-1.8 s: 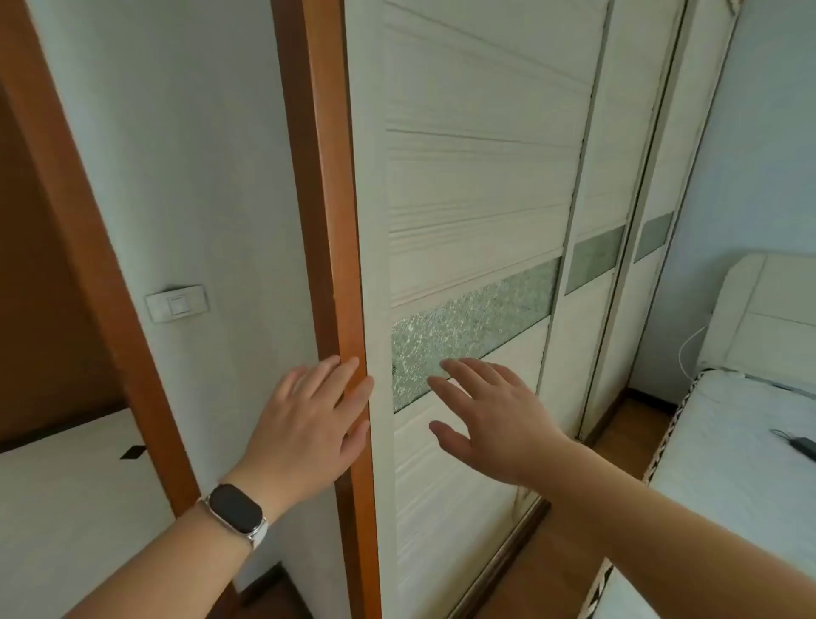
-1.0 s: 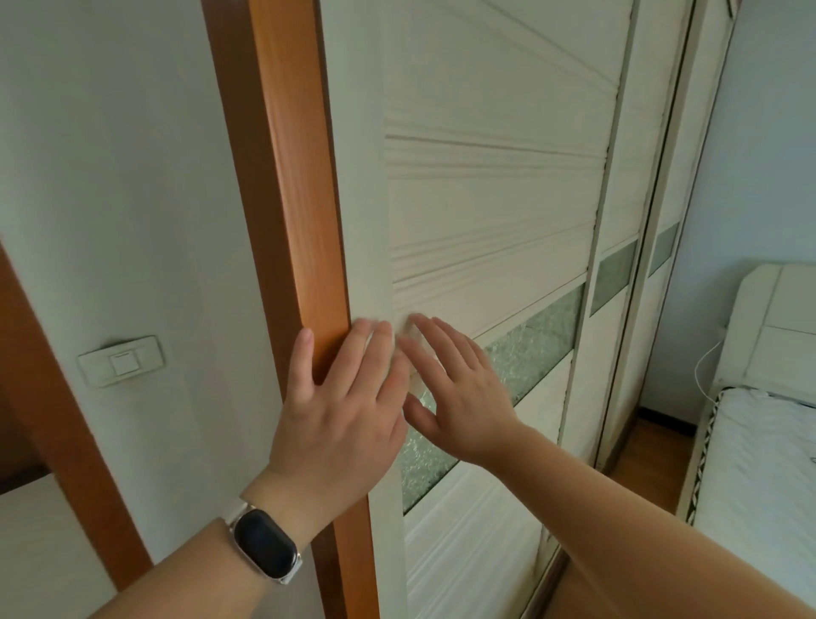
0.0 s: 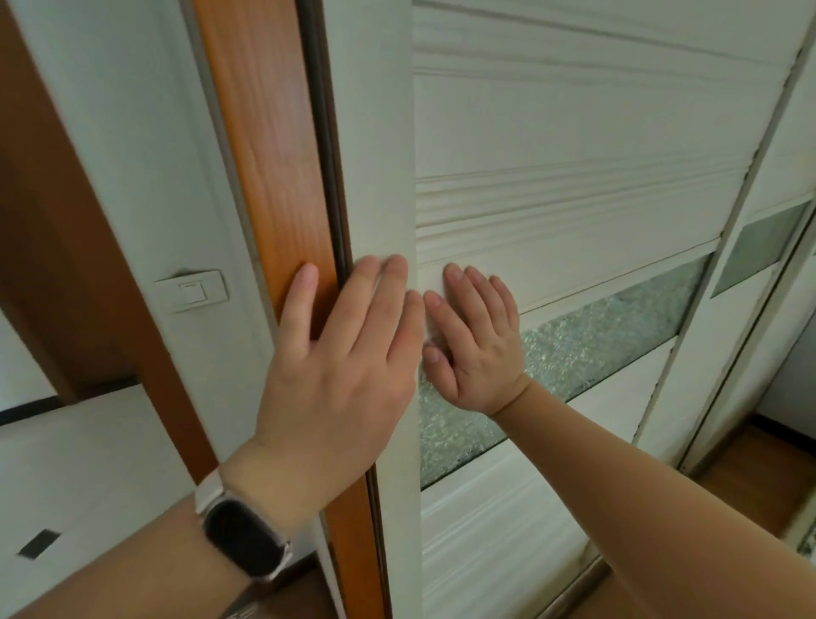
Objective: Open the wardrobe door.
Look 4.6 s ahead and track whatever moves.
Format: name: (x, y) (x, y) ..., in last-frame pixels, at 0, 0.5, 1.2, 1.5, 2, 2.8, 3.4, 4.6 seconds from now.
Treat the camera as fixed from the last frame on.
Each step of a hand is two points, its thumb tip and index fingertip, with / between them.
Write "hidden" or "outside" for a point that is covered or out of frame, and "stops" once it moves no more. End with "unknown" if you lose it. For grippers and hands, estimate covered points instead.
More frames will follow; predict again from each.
white sliding wardrobe door: (567, 262) (591, 246) (650, 242) (673, 232) (704, 224) (722, 214) (730, 214) (755, 203)
left hand: (399, 333)/(391, 283) (452, 322)/(436, 271) (561, 281)/(560, 246) (597, 269)/(600, 237) (651, 251)/(652, 225) (678, 245)/(682, 218) (693, 239)/(700, 212) (731, 224)/(736, 209)
right hand: (430, 331)/(430, 271) (453, 320)/(455, 264) (569, 281)/(573, 236) (601, 268)/(604, 227) (646, 255)/(650, 218) (663, 247)/(672, 213) (682, 241)/(687, 210) (723, 226)/(728, 200)

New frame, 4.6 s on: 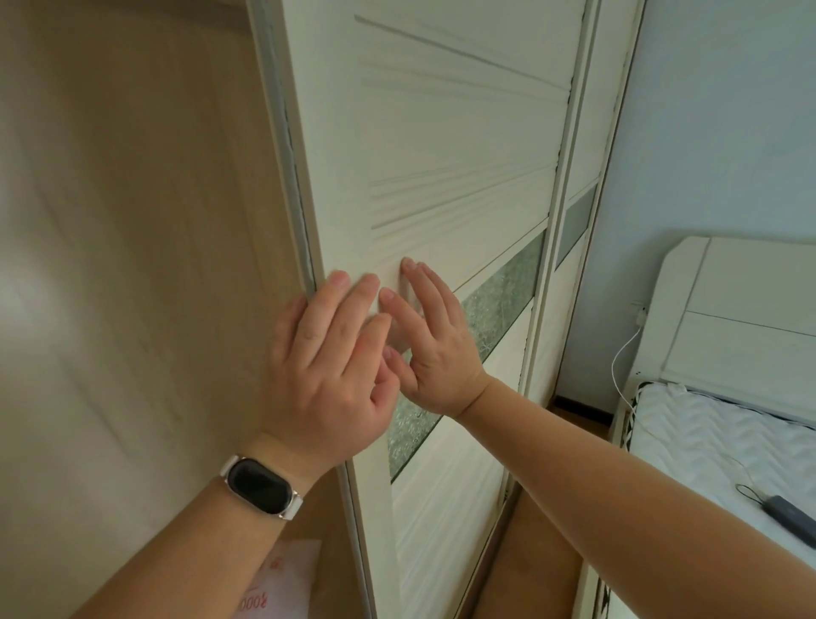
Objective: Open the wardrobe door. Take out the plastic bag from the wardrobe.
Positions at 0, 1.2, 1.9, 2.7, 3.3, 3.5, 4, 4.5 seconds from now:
white sliding wardrobe door: (465, 249) outside stops
white plastic bag with red print: (278, 590) (278, 590) (278, 590) outside outside (212, 618) outside outside
left hand: (374, 342)/(378, 310) outside/(206, 594) outside outside outside outside outside outside
right hand: (379, 332)/(382, 281) outside/(290, 563) outside outside outside outside outside outside

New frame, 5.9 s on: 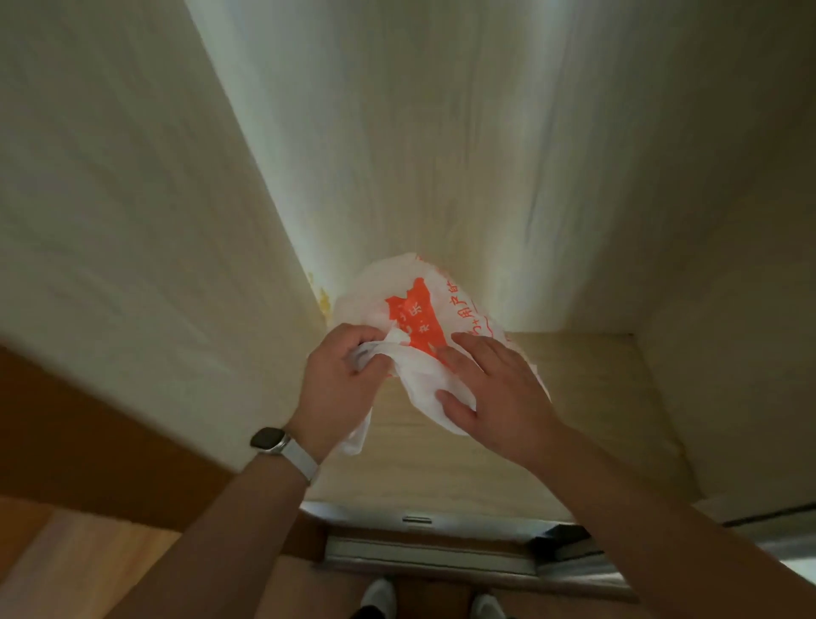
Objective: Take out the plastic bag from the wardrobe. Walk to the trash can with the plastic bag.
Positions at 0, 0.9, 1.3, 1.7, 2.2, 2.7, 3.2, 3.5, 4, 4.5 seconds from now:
white plastic bag with red print: (421, 325) (230, 483) outside outside outside hidden hidden hidden hidden hidden
left hand: (387, 357)/(391, 341) (158, 581)/(161, 563) outside outside unknown
right hand: (442, 391)/(441, 345) (242, 570)/(217, 515) outside outside unknown

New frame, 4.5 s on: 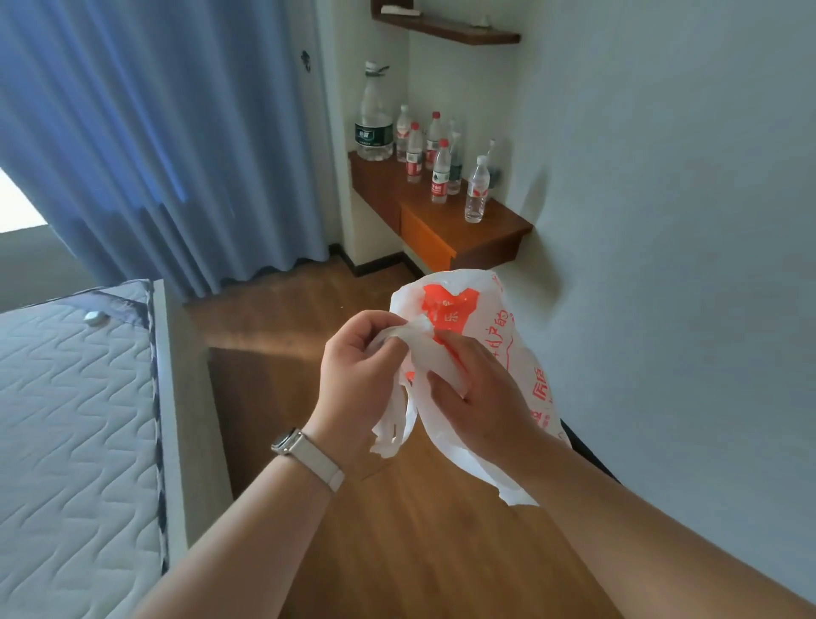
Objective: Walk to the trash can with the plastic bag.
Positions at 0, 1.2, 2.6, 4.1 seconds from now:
white plastic bag with red print: (459, 338) (288, 173) (117, 125) (10, 111)
left hand: (395, 342)/(409, 328) (251, 179)/(256, 167) (93, 109)/(93, 101) outside
right hand: (423, 370)/(428, 336) (276, 193)/(270, 177) (124, 133)/(114, 121) outside

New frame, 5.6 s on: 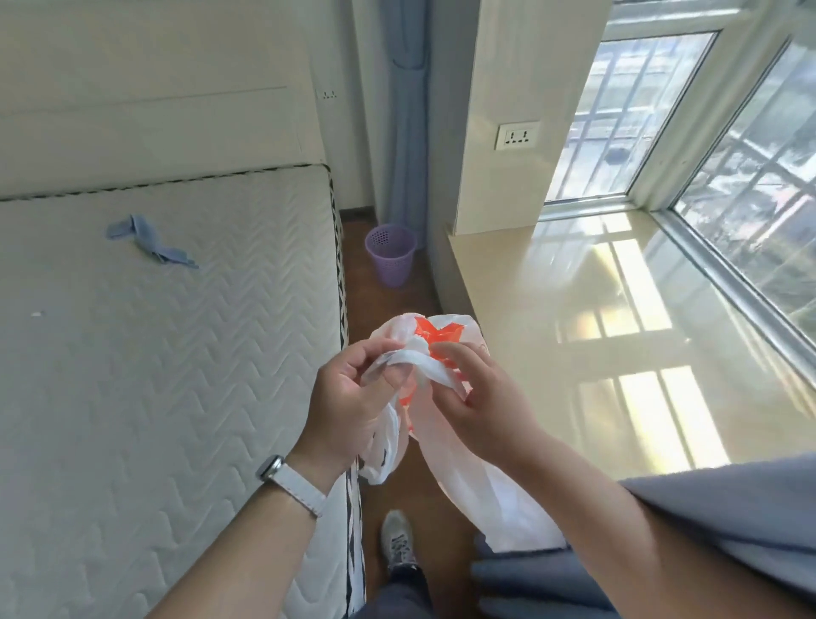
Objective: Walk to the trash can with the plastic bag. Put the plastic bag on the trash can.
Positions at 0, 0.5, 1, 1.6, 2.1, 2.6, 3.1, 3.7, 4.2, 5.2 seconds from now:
white plastic bag with red print: (431, 402) (372, 241) (367, 198) (407, 103) (397, 111) (352, 106) (352, 133) (375, 207) (383, 223) (387, 227)
left hand: (407, 358)/(405, 342) (357, 223)/(353, 212) (349, 162)/(351, 156) (391, 96)/(393, 87) (381, 88)/(384, 80) (343, 100)/(345, 93) (347, 128)/(349, 124) (370, 197)/(370, 198) (378, 212)/(377, 211) (375, 214)/(376, 213)
right hand: (435, 385)/(430, 349) (384, 254)/(382, 228) (370, 199)/(371, 183) (406, 117)/(403, 108) (394, 112)/(392, 101) (358, 109)/(357, 104) (358, 137)/(359, 136) (381, 203)/(382, 201) (382, 218)/(382, 218) (393, 239)/(398, 231)

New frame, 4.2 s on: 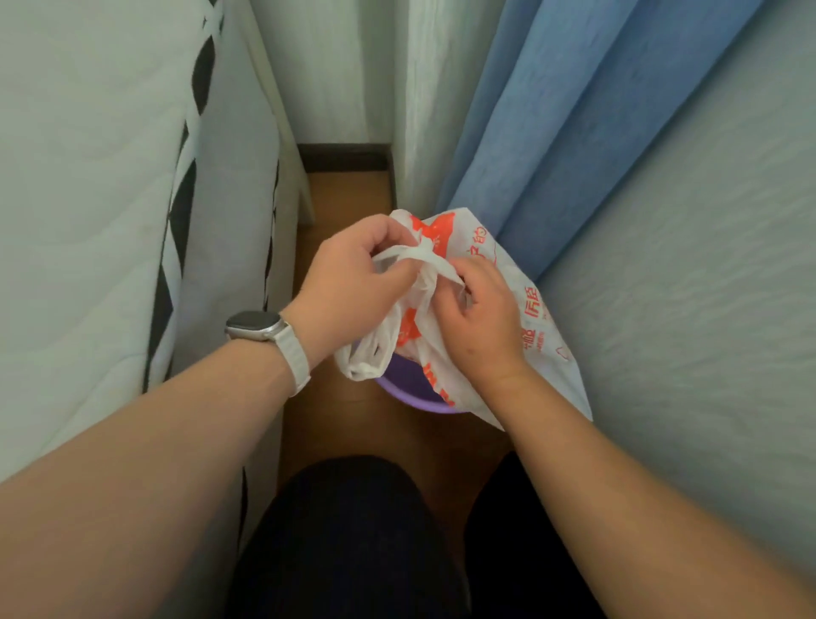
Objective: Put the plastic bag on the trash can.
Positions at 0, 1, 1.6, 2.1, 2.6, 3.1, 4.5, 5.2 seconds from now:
white plastic bag with red print: (440, 300) (449, 295) (412, 300) (433, 304) (417, 304) (428, 300) (430, 316) (431, 317)
left hand: (421, 254)/(420, 249) (408, 255)/(413, 253) (395, 273)/(397, 275) (401, 269)/(404, 268) (403, 287)/(407, 288) (445, 332)/(449, 325) (438, 376)/(449, 349) (396, 363)/(394, 355)
right hand: (436, 268)/(434, 262) (456, 328)/(477, 288) (408, 318)/(404, 304) (486, 359)/(501, 319) (451, 337)/(444, 330) (436, 353)/(438, 305) (469, 378)/(466, 349) (505, 366)/(501, 334)

